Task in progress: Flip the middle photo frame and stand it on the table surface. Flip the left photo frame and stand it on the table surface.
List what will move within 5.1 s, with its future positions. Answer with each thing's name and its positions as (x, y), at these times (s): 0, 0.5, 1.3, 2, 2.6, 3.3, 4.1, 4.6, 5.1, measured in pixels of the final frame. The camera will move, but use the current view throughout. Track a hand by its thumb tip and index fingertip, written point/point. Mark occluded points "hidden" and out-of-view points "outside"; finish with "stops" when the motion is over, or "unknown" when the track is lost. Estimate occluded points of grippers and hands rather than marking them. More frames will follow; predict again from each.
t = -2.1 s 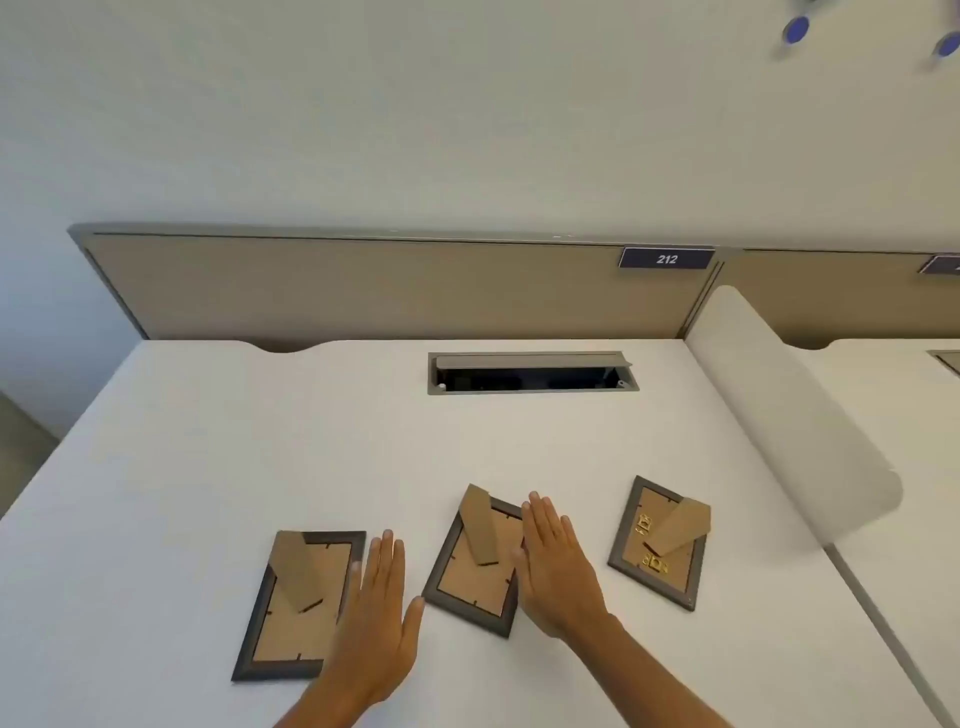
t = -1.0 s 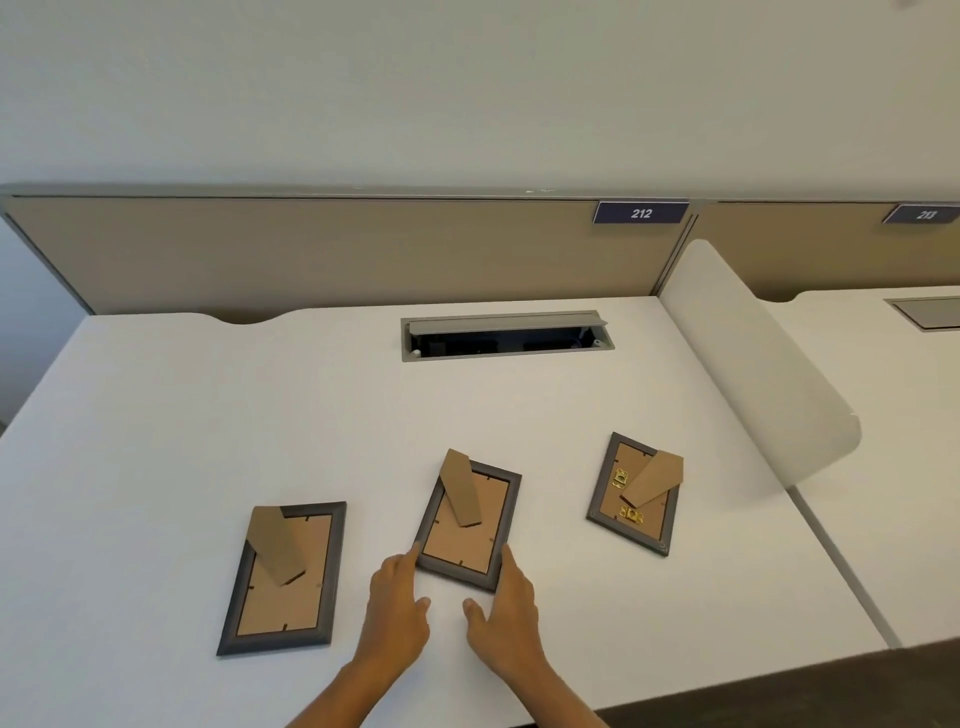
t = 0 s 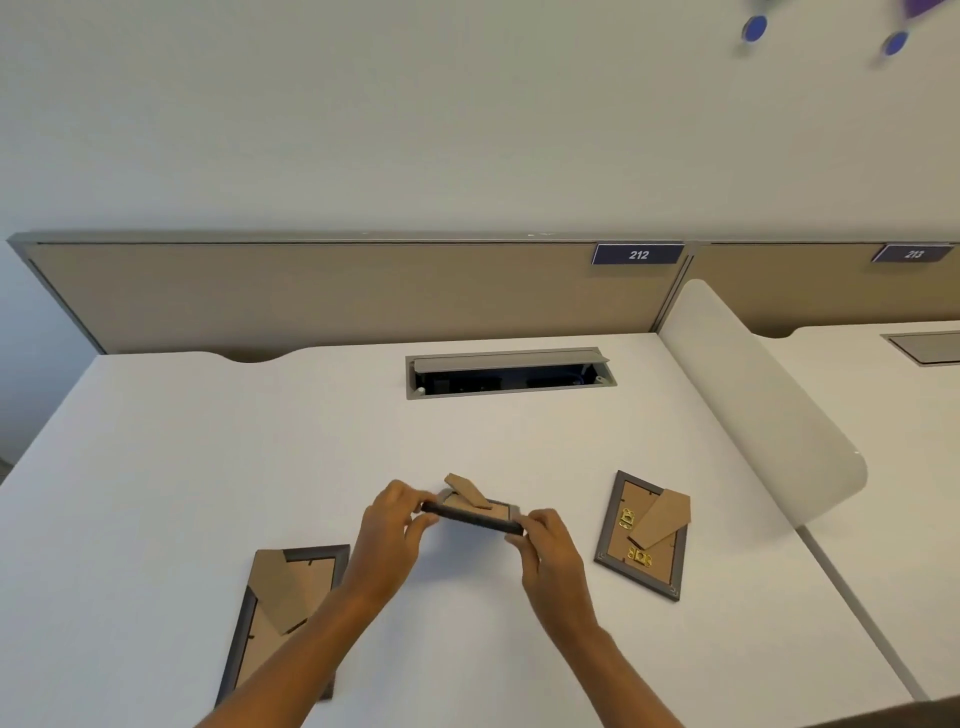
black photo frame with birthday picture: (473, 512) (489, 566) (491, 587) (503, 565) (505, 550) (504, 542) (495, 547) stops
left hand: (432, 513)/(436, 503) (447, 478)/(447, 487) (450, 498)/(451, 504) (462, 492)/(469, 488) (466, 488)/(472, 484) (469, 481)/(473, 477) (451, 501)/(446, 489) (400, 522)/(355, 475) (257, 604)/(207, 568)
right hand: (515, 536)/(515, 522) (541, 483)/(532, 502) (545, 501)/(537, 525) (572, 497)/(516, 518) (558, 498)/(522, 510) (556, 494)/(522, 510) (562, 491)/(553, 496) (470, 507)/(497, 457) (354, 580)/(362, 523)

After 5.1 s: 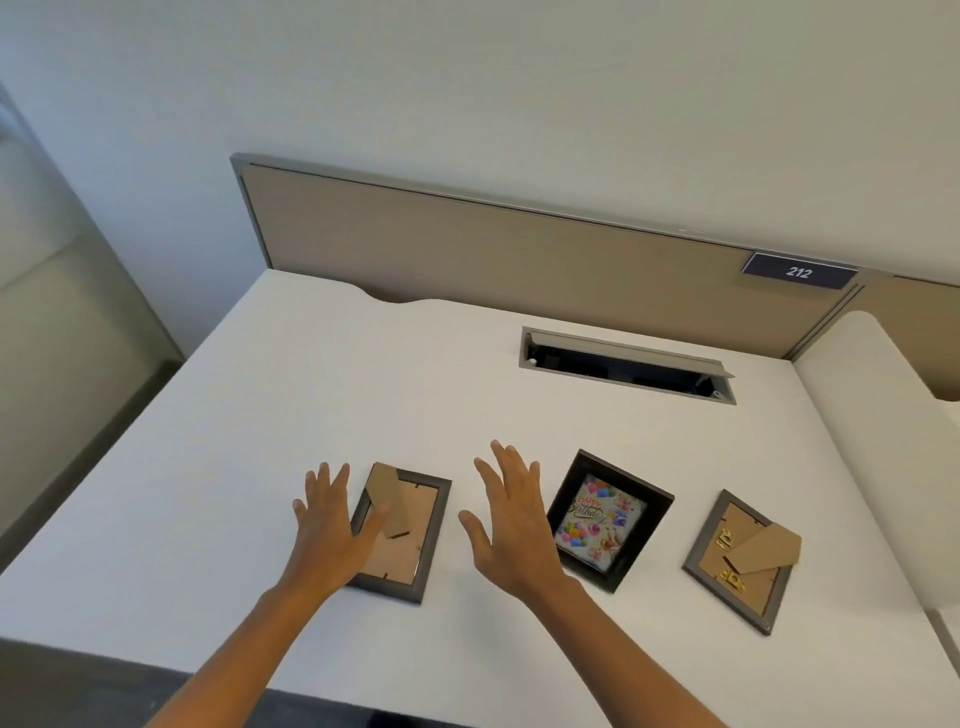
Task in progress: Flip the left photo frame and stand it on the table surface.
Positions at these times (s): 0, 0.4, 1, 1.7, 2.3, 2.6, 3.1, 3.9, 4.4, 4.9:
brown photo frame with donut picture: (396, 531) (396, 531) (393, 530) (403, 514) (420, 546) (417, 537) (418, 518) (429, 486) (427, 471) (424, 469)
left hand: (385, 503)/(346, 462) (352, 565)/(325, 526) (350, 593)/(351, 543) (364, 463)/(359, 469) (372, 455)/(387, 478) (373, 447)/(390, 467) (381, 443)/(395, 448) (399, 425)/(411, 427) (404, 413)/(413, 415) (399, 411)/(406, 417)
right hand: (467, 509)/(481, 462) (410, 575)/(437, 529) (390, 603)/(417, 552) (438, 467)/(443, 476) (455, 455)/(452, 488) (465, 452)/(443, 485) (494, 454)/(440, 475) (481, 444)/(445, 463) (479, 434)/(443, 456) (474, 429)/(439, 455)

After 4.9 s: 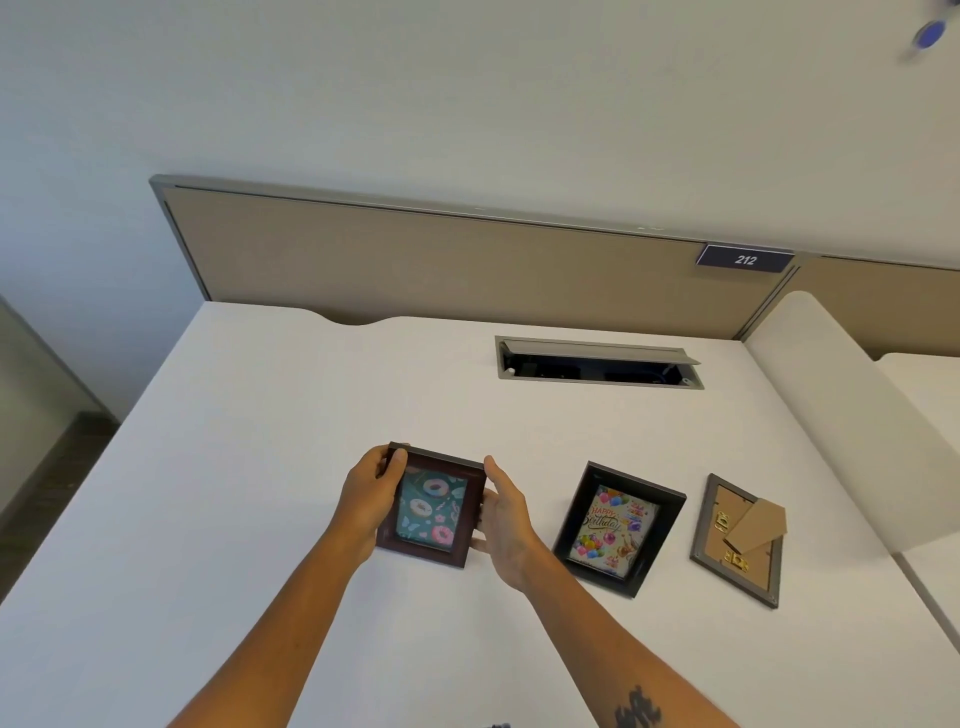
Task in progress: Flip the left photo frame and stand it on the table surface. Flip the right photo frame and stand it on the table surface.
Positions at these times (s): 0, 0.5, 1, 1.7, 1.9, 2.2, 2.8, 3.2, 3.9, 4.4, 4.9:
black photo frame with flower vase picture: (738, 539) (738, 539) (738, 539) (738, 539) (738, 539) (738, 539) (738, 537) (742, 550) (805, 573) (809, 567) (814, 558)
left hand: (400, 450)/(407, 455) (401, 457)/(368, 432) (540, 449)/(495, 385) (796, 504)/(773, 444) (787, 526)/(753, 471) (740, 546)/(697, 510) (733, 585)/(718, 531) (727, 586)/(718, 536) (793, 489)/(788, 515) (791, 480)/(789, 506) (794, 482)/(800, 496)
right hand: (483, 458)/(445, 489) (497, 471)/(503, 458) (560, 454)/(571, 416) (759, 483)/(764, 459) (780, 515)/(785, 492) (770, 551)/(777, 544) (759, 564)/(760, 550) (772, 576)/(781, 561) (881, 514)/(871, 559) (886, 504)/(836, 537) (911, 508)/(819, 516)

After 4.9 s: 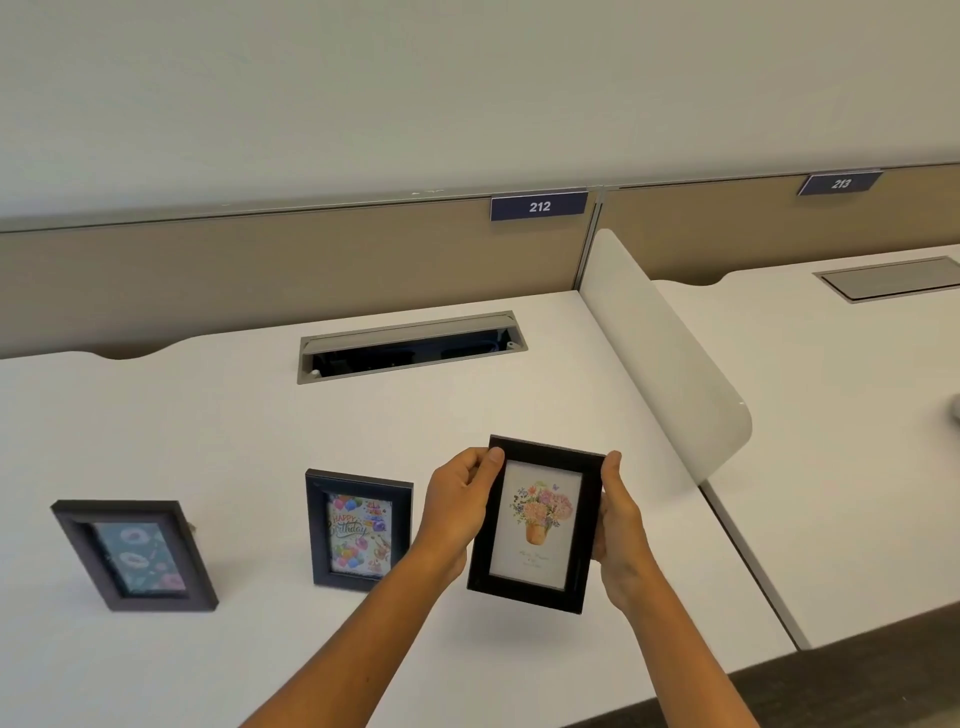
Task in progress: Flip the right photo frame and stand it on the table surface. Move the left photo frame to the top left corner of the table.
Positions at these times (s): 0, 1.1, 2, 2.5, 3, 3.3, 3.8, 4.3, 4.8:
left hand: (493, 450)/(507, 462) (504, 463)/(517, 469) (508, 481)/(510, 474) (513, 475)/(491, 441) (430, 431)/(413, 398) (320, 426)/(312, 396) (57, 466)/(70, 443) outside/(26, 536) (44, 537)/(80, 560)
right hand: (614, 452)/(550, 476) (583, 447)/(555, 486) (586, 449)/(566, 498) (581, 451)/(603, 439) (504, 425)/(521, 398) (425, 414)/(443, 385) (225, 455)/(240, 413) (157, 493)/(167, 509) (175, 488)/(162, 529)

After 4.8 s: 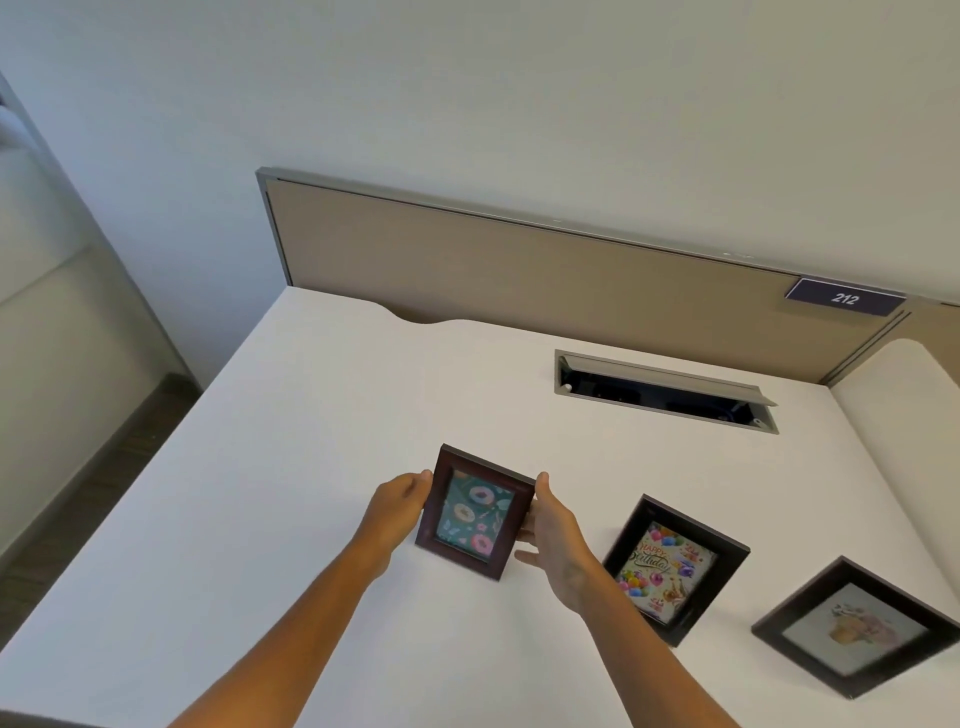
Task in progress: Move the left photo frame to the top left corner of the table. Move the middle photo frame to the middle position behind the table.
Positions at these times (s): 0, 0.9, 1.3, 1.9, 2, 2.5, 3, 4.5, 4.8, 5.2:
brown photo frame with donut picture: (474, 513) (433, 462) (370, 387) (303, 305) (297, 302) (291, 302) stops
left hand: (425, 471)/(433, 499) (386, 428)/(394, 457) (323, 362)/(336, 379) (263, 289)/(275, 307) (256, 286)/(269, 305) (257, 286)/(262, 299) (278, 312)/(243, 299) (662, 495)/(615, 451) (673, 516)/(642, 483) (665, 526)/(659, 514)
right hand: (540, 471)/(499, 497) (493, 412)/(454, 441) (411, 329)/(383, 364) (326, 247)/(314, 286) (319, 246)/(308, 284) (313, 242)/(304, 281) (338, 297)/(354, 287) (720, 481)/(699, 470) (729, 496)/(701, 538) (747, 520)/(694, 556)

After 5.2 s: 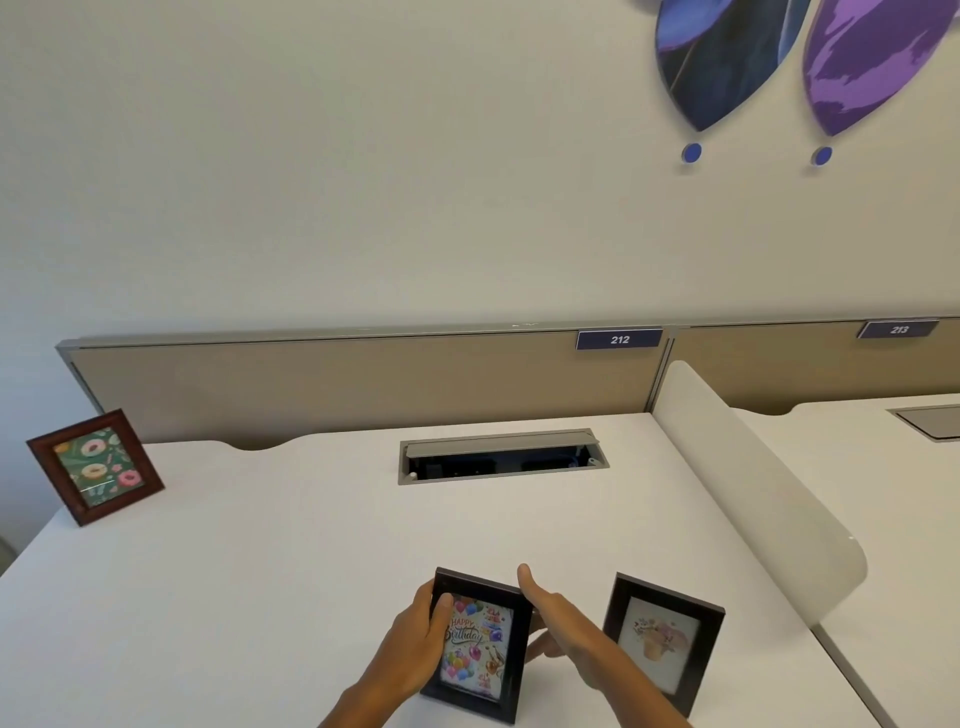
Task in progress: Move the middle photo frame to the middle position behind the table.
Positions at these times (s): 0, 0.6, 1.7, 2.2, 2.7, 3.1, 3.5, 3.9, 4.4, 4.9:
black photo frame with birthday picture: (477, 645) (476, 647) (399, 594) (347, 535) (347, 450) (358, 430) (364, 430) (363, 439) stops
left hand: (450, 594)/(454, 582) (440, 605)/(443, 594) (344, 576)/(359, 557) (296, 525)/(308, 514) (307, 442)/(311, 438) (324, 421)/(325, 421) (330, 421)/(332, 420) (329, 428)/(328, 424) (327, 424)/(322, 422) (332, 447)/(305, 436)
right hand: (523, 564)/(498, 615) (535, 574)/(500, 624) (449, 520)/(421, 554) (387, 468)/(369, 500) (377, 397)/(368, 426) (386, 385)/(377, 409) (392, 387)/(383, 411) (391, 393)/(381, 419) (396, 390)/(386, 425) (426, 422)/(434, 422)

